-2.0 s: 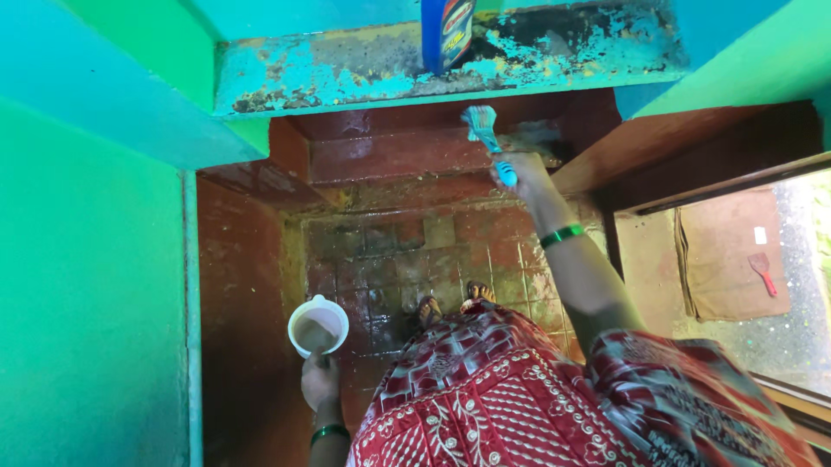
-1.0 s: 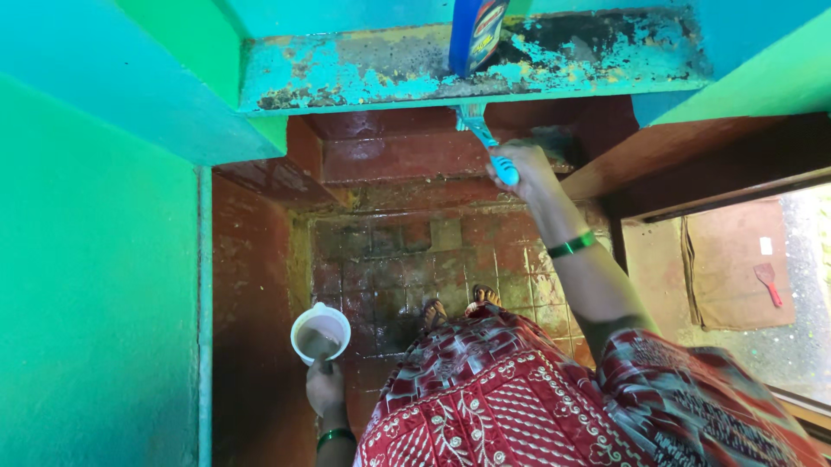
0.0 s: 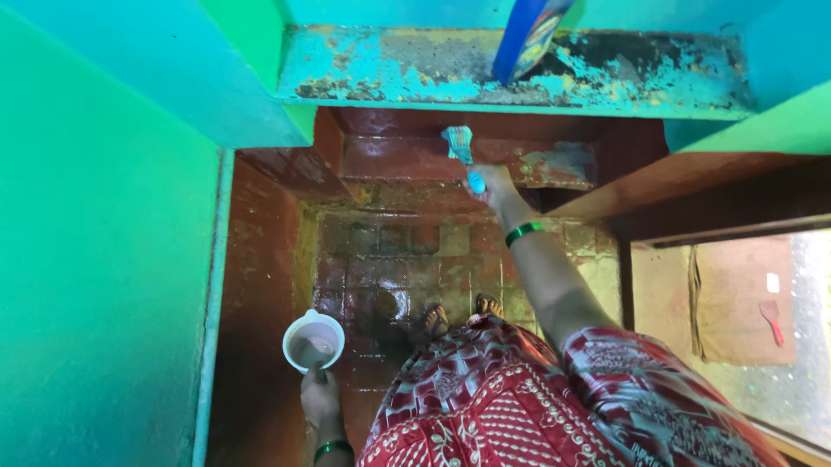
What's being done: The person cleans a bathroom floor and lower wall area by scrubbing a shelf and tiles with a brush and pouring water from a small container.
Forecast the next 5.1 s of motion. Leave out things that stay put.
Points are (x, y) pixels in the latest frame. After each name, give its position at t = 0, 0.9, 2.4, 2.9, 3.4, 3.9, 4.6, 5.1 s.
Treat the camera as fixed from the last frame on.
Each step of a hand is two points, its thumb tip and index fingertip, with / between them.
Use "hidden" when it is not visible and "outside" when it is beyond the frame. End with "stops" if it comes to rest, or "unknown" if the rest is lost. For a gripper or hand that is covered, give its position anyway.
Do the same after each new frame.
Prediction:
white plastic mug with spout: (313, 342) (308, 353) (431, 340) (548, 381) (617, 390) (695, 409) (658, 416) (573, 394)
turquoise long-handled scrub brush: (466, 158) (415, 135) (515, 285) (570, 366) (608, 377) (603, 362) (571, 351) (534, 338)
left hand: (326, 368)/(319, 359) (322, 379)/(314, 372) (422, 377)/(422, 364) (530, 419)/(534, 405) (591, 419)/(602, 410) (666, 420)/(678, 414) (651, 423)/(646, 412) (573, 391)/(565, 389)
right hand: (470, 163)/(469, 166) (432, 138)/(429, 144) (532, 348)/(539, 320) (582, 430)/(587, 406) (597, 429)/(604, 419) (588, 416)/(598, 405) (565, 415)/(572, 401) (533, 384)/(536, 367)

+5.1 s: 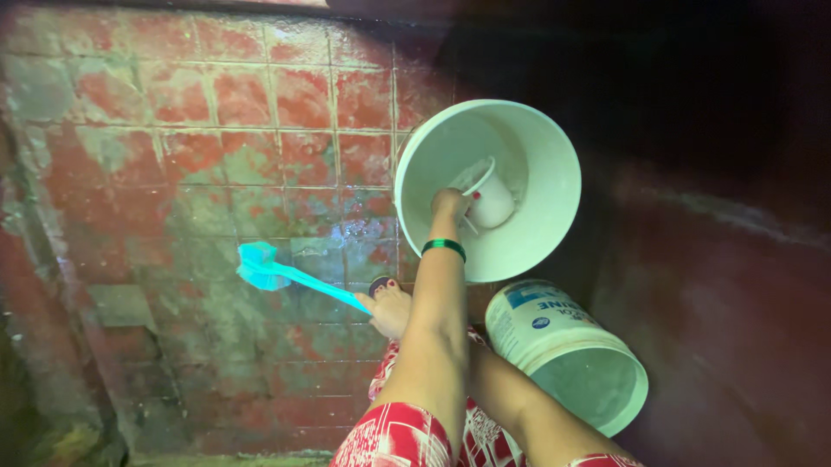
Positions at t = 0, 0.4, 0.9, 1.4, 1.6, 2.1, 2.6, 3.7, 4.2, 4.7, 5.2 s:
white plastic mug with spout: (483, 193) (508, 191) outside hidden hidden hidden hidden hidden hidden hidden hidden
turquoise long-handled scrub brush: (306, 279) (332, 287) (383, 311) (316, 290) (138, 244) hidden hidden outside outside outside (354, 46)
left hand: (477, 194)/(469, 201) (495, 218)/(494, 219) outside unknown
right hand: (372, 326)/(356, 298) (394, 330)/(382, 312) (445, 369)/(485, 345) (457, 429)/(469, 344) (315, 387)/(317, 275) unknown

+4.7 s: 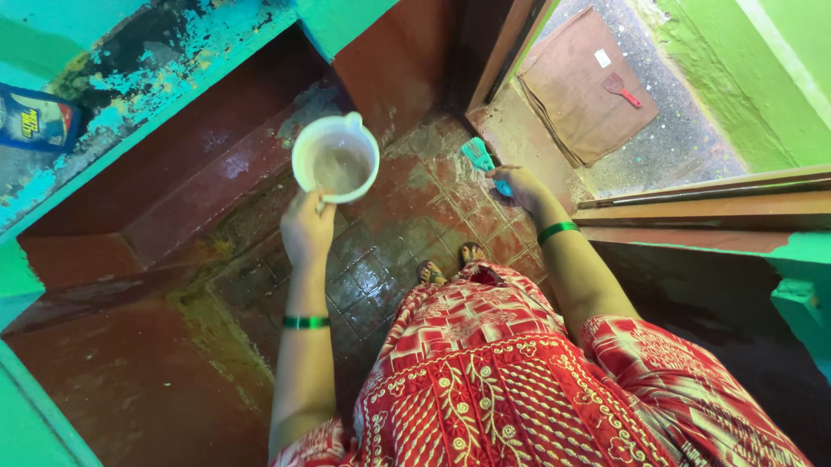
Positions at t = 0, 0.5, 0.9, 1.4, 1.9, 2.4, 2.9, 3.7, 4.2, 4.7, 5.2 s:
white plastic mug with spout: (335, 157) (385, 204) (467, 36) (457, 120) (485, 75) (486, 72) (435, 191) (312, 60) (413, 191) (252, 120) (374, 222)
turquoise long-handled scrub brush: (487, 166) (505, 201) (518, 196) (522, 194) (543, 211) (549, 204) (549, 207) (477, 164) (497, 181) (487, 184) (479, 187)
left hand: (334, 201)/(329, 192) (384, 222)/(376, 217) (452, 57)/(446, 44) (442, 152)/(439, 141) (478, 93)/(466, 87) (478, 118)/(472, 112) (434, 217)/(428, 210) (325, 90)/(313, 83) (408, 191)/(404, 184) (242, 126)/(236, 129) (372, 232)/(368, 230)
right hand: (494, 175)/(490, 176) (506, 204)/(503, 208) (517, 205)/(517, 206) (522, 204)/(520, 206) (538, 218)/(541, 221) (547, 216)/(548, 219) (538, 215)/(540, 216) (486, 181)/(482, 181) (495, 187)/(493, 193) (494, 193)/(492, 198) (488, 199)/(489, 200)

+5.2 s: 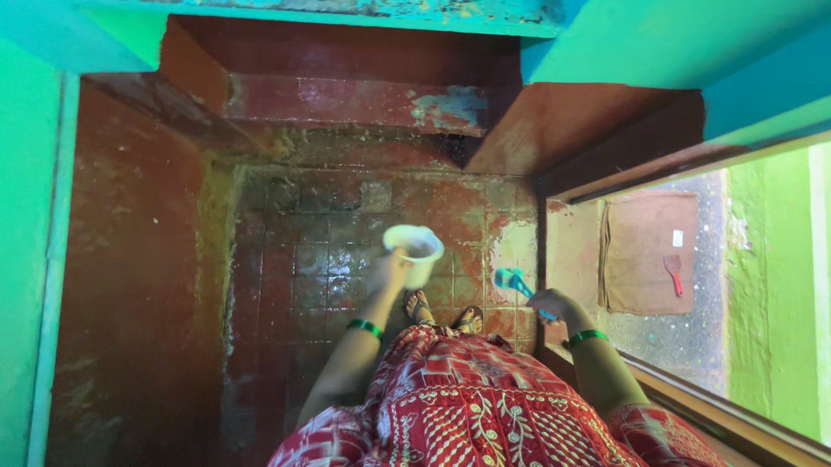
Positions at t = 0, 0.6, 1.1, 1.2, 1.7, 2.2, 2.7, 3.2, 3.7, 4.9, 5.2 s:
white plastic mug with spout: (414, 253) (282, 169) (298, 336) (297, 362) outside outside outside outside outside outside outside
turquoise long-handled scrub brush: (521, 287) (494, 276) (471, 269) (470, 270) (488, 332) (467, 415) (423, 420) (441, 377) (439, 391) (430, 426) (405, 398)
left hand: (407, 260)/(404, 255) (268, 151)/(249, 145) (306, 349)/(297, 351) (308, 378)/(298, 380) outside outside outside outside outside outside outside
right hand: (523, 302)/(521, 303) (501, 296)/(502, 299) (483, 288)/(477, 285) (483, 291)/(478, 281) (507, 341)/(514, 339) (484, 415)/(477, 410) (442, 420)/(441, 416) (458, 375)/(458, 372) (459, 387)/(459, 384) (468, 434)/(458, 426) (448, 417)/(437, 398)

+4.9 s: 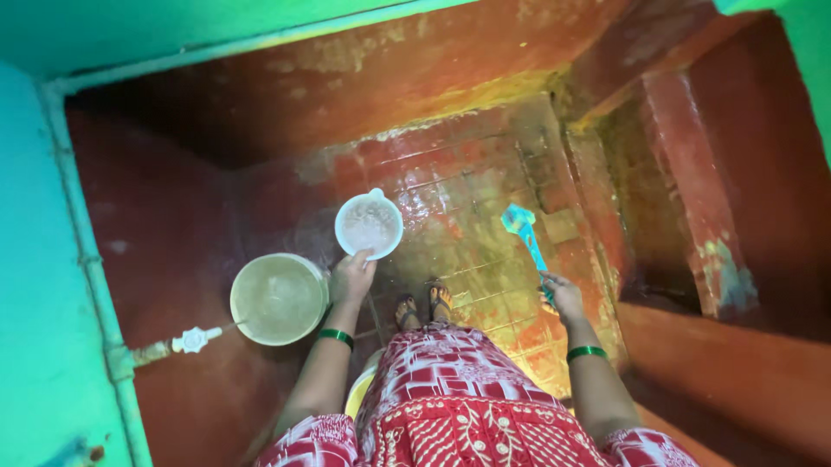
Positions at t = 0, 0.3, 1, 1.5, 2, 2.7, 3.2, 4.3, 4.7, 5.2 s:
white plastic mug with spout: (369, 226) (443, 132) (624, 138) (748, 224) outside (753, 221) outside (732, 32) outside outside
turquoise long-handled scrub brush: (531, 243) (573, 216) (606, 284) (616, 338) (599, 353) (611, 347) (600, 340) (606, 284) (644, 256) (673, 224)
left hand: (374, 259)/(371, 252) (435, 174)/(433, 165) (589, 168)/(592, 158) (714, 238)/(710, 223) outside (734, 226)/(733, 214) outside (719, 48)/(710, 37) outside outside
right hand: (544, 276)/(537, 266) (575, 257)/(575, 244) (595, 307)/(599, 299) (597, 356)/(602, 351) (585, 366)/(587, 361) (597, 362)/(598, 359) (592, 356)/(586, 349) (607, 299)/(604, 295) (653, 269)/(639, 272) (668, 249)/(665, 242)

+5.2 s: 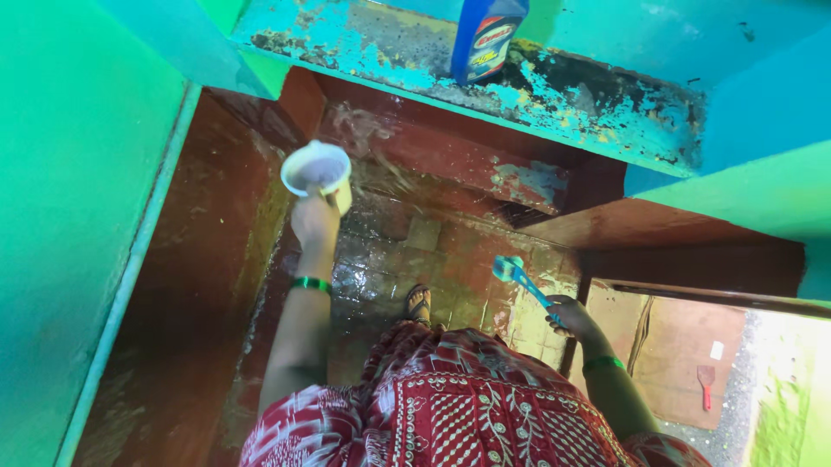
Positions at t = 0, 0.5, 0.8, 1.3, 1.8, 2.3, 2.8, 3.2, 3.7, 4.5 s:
white plastic mug with spout: (318, 176) (351, 227) (384, 222) (512, 213) (559, 176) (367, 168) (365, 220) (360, 311) (340, 391) outside
turquoise long-handled scrub brush: (526, 284) (529, 297) (531, 297) (589, 325) (593, 361) (590, 342) (564, 317) (560, 311) (554, 339) (558, 366)
left hand: (333, 192)/(318, 189) (358, 240)/(346, 241) (388, 241)/(377, 240) (510, 221)/(504, 216) (569, 185)/(563, 181) (406, 171)/(401, 168) (371, 234)/(361, 233) (364, 325)/(357, 322) (352, 411)/(342, 407) outside
right hand: (544, 305)/(540, 295) (547, 316)/(548, 323) (564, 334)/(567, 343) (611, 384)/(617, 367) (620, 401)/(620, 404) (614, 381)/(618, 381) (590, 369)/(595, 363) (587, 355)/(595, 350) (592, 374)/(596, 366) (597, 379)/(612, 383)

